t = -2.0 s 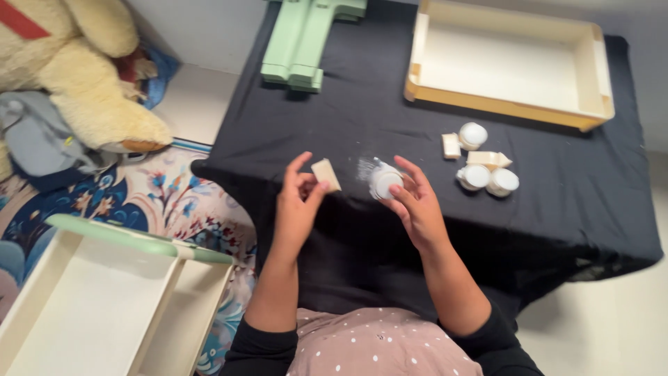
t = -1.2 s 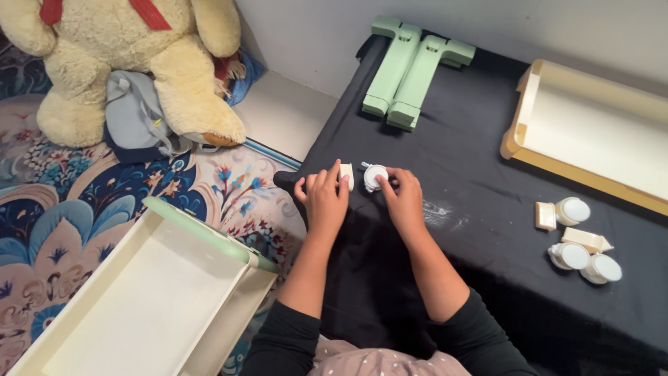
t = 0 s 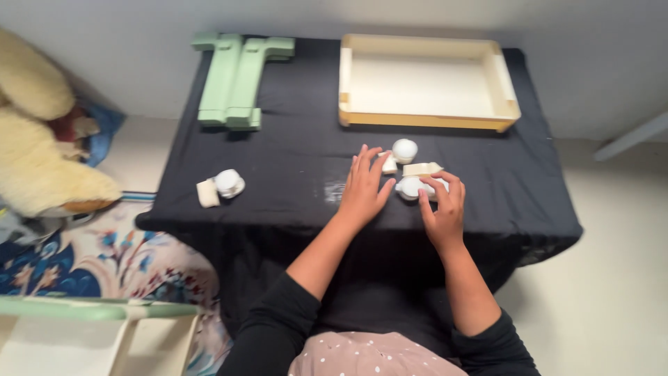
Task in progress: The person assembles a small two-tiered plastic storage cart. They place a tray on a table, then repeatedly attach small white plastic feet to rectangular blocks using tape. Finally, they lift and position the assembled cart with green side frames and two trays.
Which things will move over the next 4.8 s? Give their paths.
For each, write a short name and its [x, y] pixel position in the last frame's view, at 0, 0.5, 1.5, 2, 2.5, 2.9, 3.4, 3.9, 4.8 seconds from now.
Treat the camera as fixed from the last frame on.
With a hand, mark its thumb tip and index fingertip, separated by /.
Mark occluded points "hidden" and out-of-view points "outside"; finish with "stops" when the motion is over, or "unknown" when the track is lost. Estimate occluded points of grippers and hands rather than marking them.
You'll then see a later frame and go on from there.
white caster wheel: [405, 150] [405, 150] [400, 229] [385, 255] [386, 268] [390, 273] [390, 276] [381, 258] [381, 260]
cream rectangular block: [389, 163] [395, 169] [375, 227] [362, 241] [358, 257] [363, 266] [363, 272] [361, 246] [355, 244]
left hand: [393, 183]/[386, 153] [397, 183]/[392, 157] [371, 215]/[383, 209] [369, 235]/[370, 219] [370, 240]/[373, 237] [370, 245]/[375, 247] [369, 247]/[374, 255] [369, 235]/[369, 229] [375, 238]/[367, 239]
right hand: [420, 193]/[422, 181] [414, 200]/[414, 181] [386, 236]/[388, 220] [369, 259]/[378, 238] [368, 268]/[370, 248] [372, 275]/[377, 257] [376, 278]/[375, 262] [368, 258]/[373, 241] [365, 261]/[361, 245]

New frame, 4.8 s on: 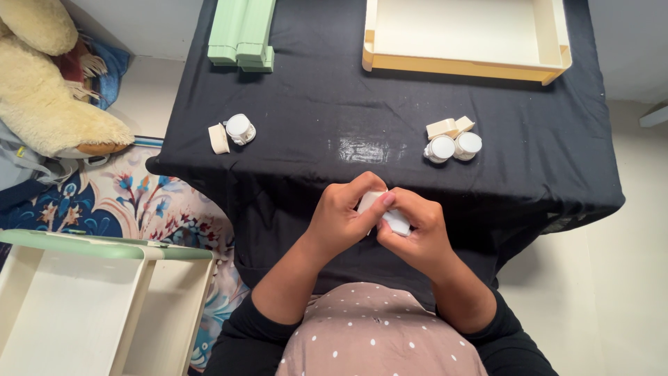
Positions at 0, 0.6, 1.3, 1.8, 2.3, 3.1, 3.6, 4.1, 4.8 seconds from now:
white caster wheel: [397, 221] [395, 226] [383, 217] [392, 233] [393, 247] [395, 243] [397, 242] [400, 258] [403, 262]
cream rectangular block: [371, 203] [371, 207] [368, 204] [366, 222] [363, 241] [368, 242] [366, 239] [369, 257] [370, 259]
left hand: [392, 197]/[383, 198] [392, 209]/[381, 202] [365, 172]/[374, 173] [378, 247]/[385, 201] [371, 254]/[382, 210] [370, 246]/[390, 203] [371, 249]/[391, 204] [386, 287]/[383, 236] [382, 287]/[384, 241]
right hand: [380, 222]/[377, 205] [382, 227]/[378, 216] [369, 218]/[377, 200] [376, 232]/[378, 220] [375, 252]/[382, 236] [378, 242]/[383, 227] [381, 244]/[387, 228] [383, 266]/[386, 247] [388, 270]/[386, 252]

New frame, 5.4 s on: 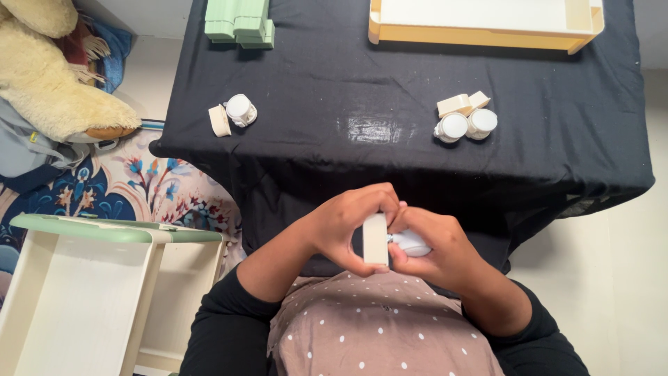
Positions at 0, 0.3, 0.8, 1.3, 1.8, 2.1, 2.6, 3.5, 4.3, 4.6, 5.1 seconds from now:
white caster wheel: [410, 242] [420, 221] [407, 199] [403, 198] [402, 207] [392, 198] [391, 143] [398, 147] [403, 136] stops
cream rectangular block: [375, 239] [392, 202] [384, 188] [382, 185] [381, 193] [373, 178] [375, 118] [383, 120] [389, 107] stops
left hand: [386, 267]/[395, 218] [411, 229]/[405, 166] [383, 163]/[400, 172] [378, 163]/[396, 167] [377, 174]/[391, 174] [374, 171]/[379, 156] [396, 113]/[379, 123] [397, 115]/[388, 125] [406, 101]/[396, 109] [401, 103]/[394, 109] [402, 106]/[392, 114]
right hand: [390, 249]/[393, 233] [394, 223]/[412, 200] [390, 201]/[398, 185] [386, 196]/[396, 182] [387, 200]/[391, 196] [379, 193]/[381, 184] [375, 142]/[384, 129] [385, 138]/[391, 134] [388, 131]/[392, 121] stops

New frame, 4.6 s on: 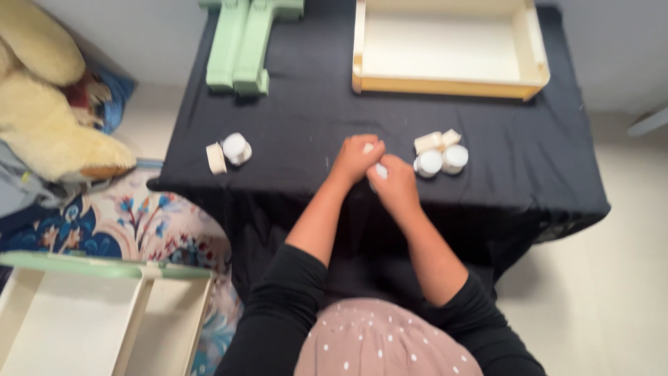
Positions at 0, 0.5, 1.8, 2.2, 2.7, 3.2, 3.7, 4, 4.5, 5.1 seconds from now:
white caster wheel: [381, 170] [384, 174] [382, 176] [395, 187] [406, 179] [411, 187] [276, 171] [226, 166] [217, 165] [220, 157]
cream rectangular block: [368, 148] [371, 149] [371, 150] [342, 143] [359, 151] [359, 157] [237, 182] [197, 169] [195, 170] [195, 163]
left hand: [382, 144]/[376, 149] [383, 147]/[374, 154] [384, 148]/[377, 153] [348, 120]/[345, 136] [347, 131]/[364, 147] [347, 147]/[364, 150] [239, 188]/[233, 173] [201, 173]/[190, 160] [208, 177]/[192, 163] [339, 195]/[337, 173]
right hand: [369, 167]/[374, 161] [373, 165]/[373, 160] [371, 172]/[375, 165] [386, 183]/[390, 182] [415, 178]/[401, 166] [412, 194]/[406, 172] [286, 183]/[283, 157] [236, 171]/[234, 149] [238, 168]/[232, 149] [348, 187]/[345, 171]

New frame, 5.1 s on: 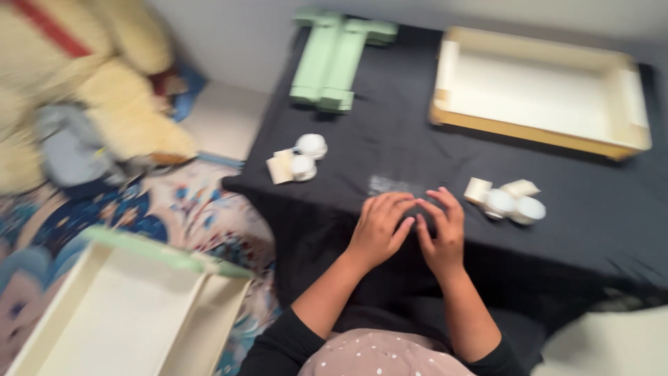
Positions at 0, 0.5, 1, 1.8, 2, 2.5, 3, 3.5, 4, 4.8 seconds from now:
white caster wheel: [498, 204] [490, 202] [495, 214] [522, 269] [519, 272] [507, 271] [459, 213] [477, 257] [481, 290] [439, 210]
cream rectangular block: [477, 190] [469, 190] [468, 205] hidden hidden hidden [436, 190] [448, 237] [449, 271] [420, 184]
left hand: [411, 222]/[413, 200] [475, 211]/[488, 173] [478, 220]/[482, 185] [532, 261]/[534, 253] [540, 266]/[542, 240] [518, 248]/[517, 241] [451, 188]/[448, 174] [460, 230]/[472, 209] [458, 256]/[479, 256] [447, 181]/[437, 189]
right hand: [419, 215]/[421, 200] [477, 218]/[503, 188] [479, 236]/[528, 208] [645, 298]/[647, 300] [656, 309]/[658, 310] [666, 302]/outside [447, 223]/[454, 198] [463, 260]/[469, 241] [464, 291]/[468, 271] [426, 214]/[435, 199]

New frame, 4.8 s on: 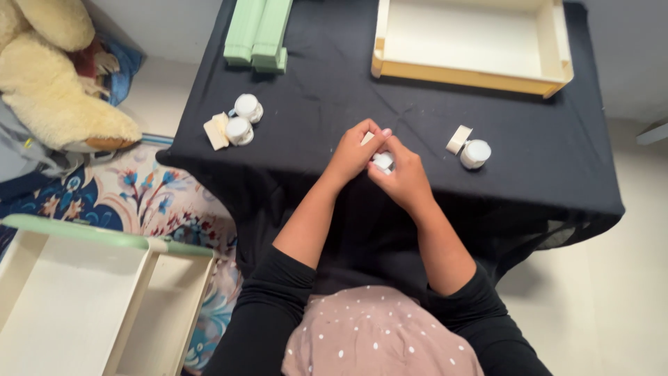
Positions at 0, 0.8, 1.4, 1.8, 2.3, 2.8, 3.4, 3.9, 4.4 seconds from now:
white caster wheel: [383, 161] [388, 157] [396, 149] [398, 147] [396, 150] [397, 150] [400, 148] [438, 201] [433, 221]
cream rectangular block: [368, 140] [369, 146] [375, 139] [376, 140] [371, 142] [373, 142] [374, 140] [402, 195] [394, 212]
left hand: [388, 131]/[382, 141] [382, 124]/[387, 138] [372, 116]/[390, 132] [373, 117]/[390, 132] [377, 121]/[383, 135] [378, 121]/[383, 135] [373, 116]/[387, 134] [386, 167]/[411, 176] [380, 179]/[411, 196]
right hand: [370, 166]/[378, 149] [375, 159]/[383, 147] [380, 154]/[388, 142] [385, 152]/[390, 139] [383, 154]/[387, 142] [384, 153]/[388, 142] [388, 153]/[391, 141] [423, 213]/[423, 190] [414, 231]/[416, 211]

